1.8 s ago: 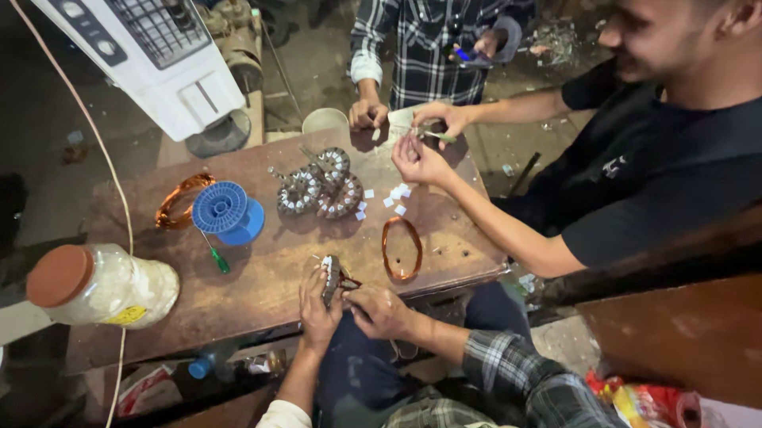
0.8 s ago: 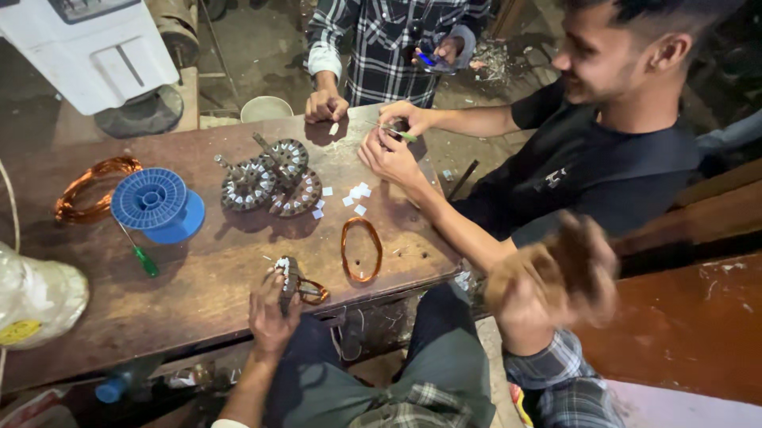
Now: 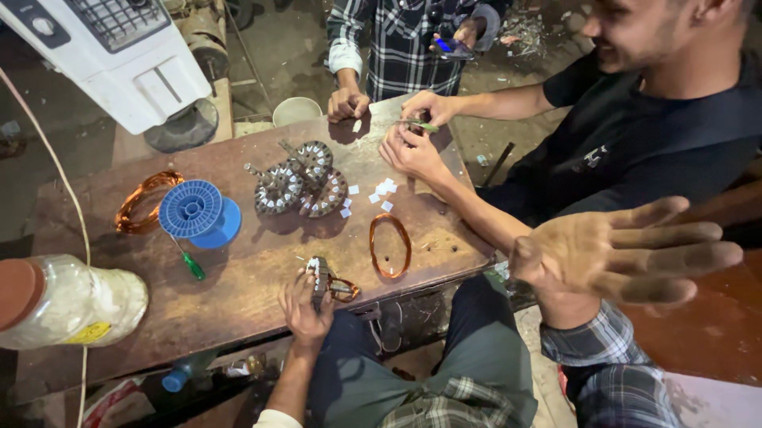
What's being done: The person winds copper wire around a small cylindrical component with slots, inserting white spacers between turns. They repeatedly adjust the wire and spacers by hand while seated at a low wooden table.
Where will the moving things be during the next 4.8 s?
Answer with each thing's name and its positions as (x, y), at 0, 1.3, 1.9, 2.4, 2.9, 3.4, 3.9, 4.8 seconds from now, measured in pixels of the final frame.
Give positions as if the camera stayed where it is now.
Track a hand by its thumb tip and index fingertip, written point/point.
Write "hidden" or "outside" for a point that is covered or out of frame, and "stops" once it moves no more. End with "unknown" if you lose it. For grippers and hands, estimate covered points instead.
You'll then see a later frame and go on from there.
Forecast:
left hand: (329, 290)/(310, 276) (322, 294)/(301, 280) (318, 302)/(300, 289) unknown
right hand: (579, 272)/(736, 273) (495, 245)/(628, 260) (468, 244)/(578, 244) (448, 221)/(515, 203) (432, 224)/(485, 208) (420, 231)/(502, 195) (399, 264)/(450, 258) (386, 257)/(425, 225)

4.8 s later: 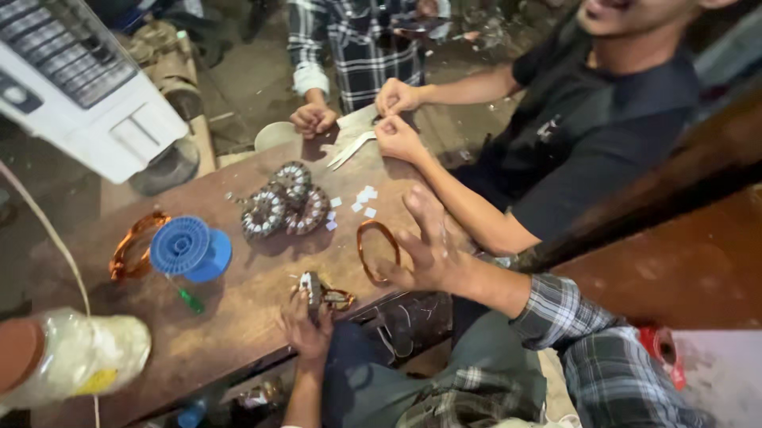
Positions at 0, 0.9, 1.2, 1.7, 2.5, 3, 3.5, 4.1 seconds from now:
left hand: (326, 304)/(304, 294) (325, 300)/(306, 288) (327, 304)/(303, 290) (318, 304)/(303, 294) (321, 310)/(310, 303) (305, 291)/(296, 294) (319, 298)/(310, 287) (312, 296)/(305, 289)
right hand: (370, 260)/(396, 223) (326, 332)/(328, 293) (328, 335)/(325, 299) (355, 272)/(331, 279) (349, 291)/(337, 274) (319, 297)/(318, 288) (321, 293)/(316, 285) (323, 292)/(320, 284)

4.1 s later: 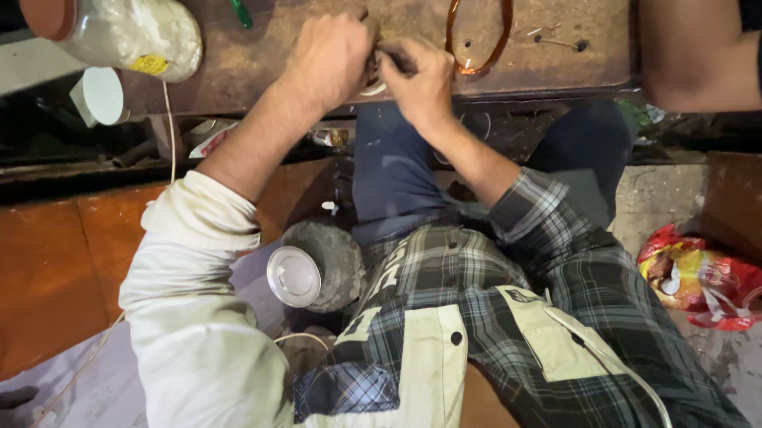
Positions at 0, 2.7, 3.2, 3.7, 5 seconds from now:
slotted metal stator with copper winding and white spacers: (373, 59) (365, 76) (368, 70) (371, 70) (364, 69)
right hand: (382, 56)/(382, 44) (380, 71)/(389, 68) stops

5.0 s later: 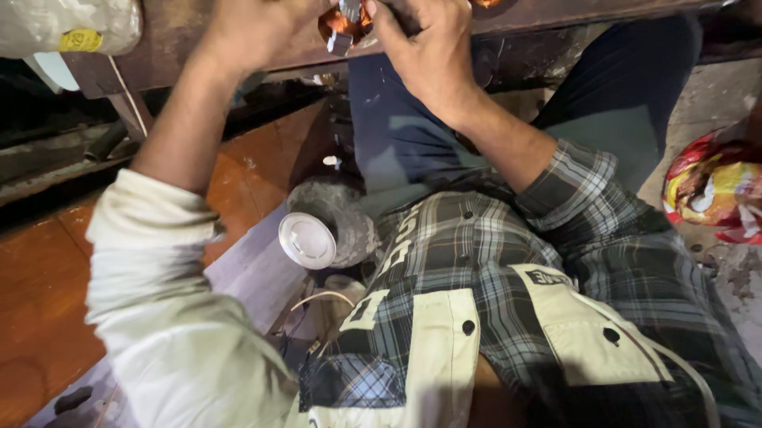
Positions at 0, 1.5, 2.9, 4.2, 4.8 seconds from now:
slotted metal stator with copper winding and white spacers: (349, 17) (357, 18) (357, 25) outside outside
right hand: (372, 4)/(378, 3) (377, 10)/outside (378, 3)/(373, 13) outside outside

